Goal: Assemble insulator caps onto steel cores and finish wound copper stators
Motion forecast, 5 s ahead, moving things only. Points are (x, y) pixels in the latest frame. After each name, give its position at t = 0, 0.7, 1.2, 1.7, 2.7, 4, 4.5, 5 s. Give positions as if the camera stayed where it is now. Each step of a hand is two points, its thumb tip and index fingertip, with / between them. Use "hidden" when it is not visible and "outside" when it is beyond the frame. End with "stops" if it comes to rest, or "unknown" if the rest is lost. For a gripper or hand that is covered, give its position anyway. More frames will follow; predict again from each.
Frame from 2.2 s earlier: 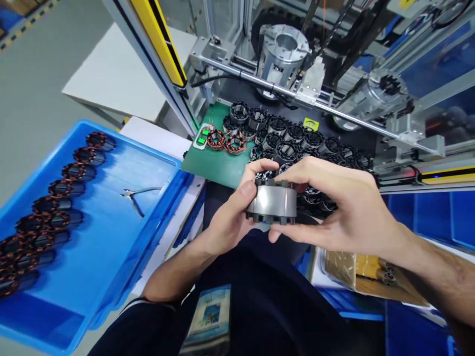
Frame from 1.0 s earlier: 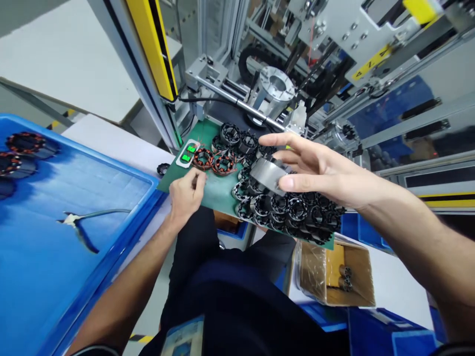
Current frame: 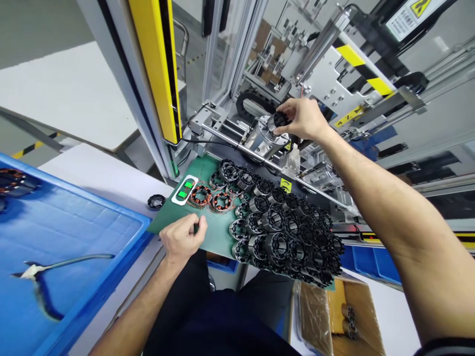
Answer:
left hand: (200, 215)/(193, 235) (200, 215)/(193, 235) (200, 216)/(195, 234) (200, 215)/(194, 233) (202, 213)/(193, 226) (211, 228)/(202, 232) (353, 337)/(354, 328) (347, 314)/(350, 307)
right hand: (273, 134)/(275, 112) (272, 136)/(272, 119) (258, 71)/(254, 85) unknown

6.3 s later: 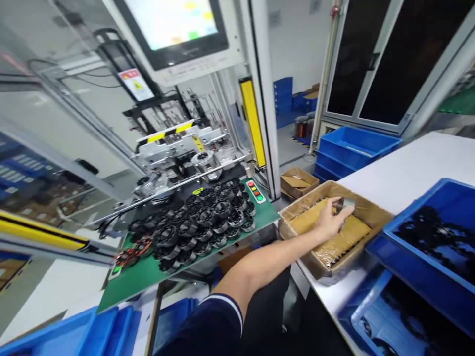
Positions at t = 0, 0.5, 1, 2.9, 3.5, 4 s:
pair of steel cores: (344, 207) (313, 263) outside (244, 310) (240, 294) (241, 297)
bunch of black insulator caps: hidden hidden outside (262, 317) (248, 319) (247, 322)

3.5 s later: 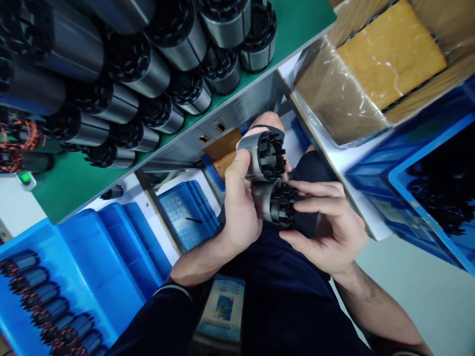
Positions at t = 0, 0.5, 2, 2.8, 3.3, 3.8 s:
pair of steel cores: (264, 176) (264, 180) (278, 183) (241, 212) (297, 210) (289, 213)
left hand: (239, 142)/(277, 152) (237, 144)/(276, 155) (269, 148)/(297, 159) (234, 164)/(246, 153) (291, 187)/(307, 197) (291, 194)/(301, 202)
right hand: (272, 232)/(293, 207) (277, 228)/(291, 189) (286, 227)/(291, 205) (267, 250)/(281, 203) (443, 172)/(462, 164) (426, 142)/(449, 132)

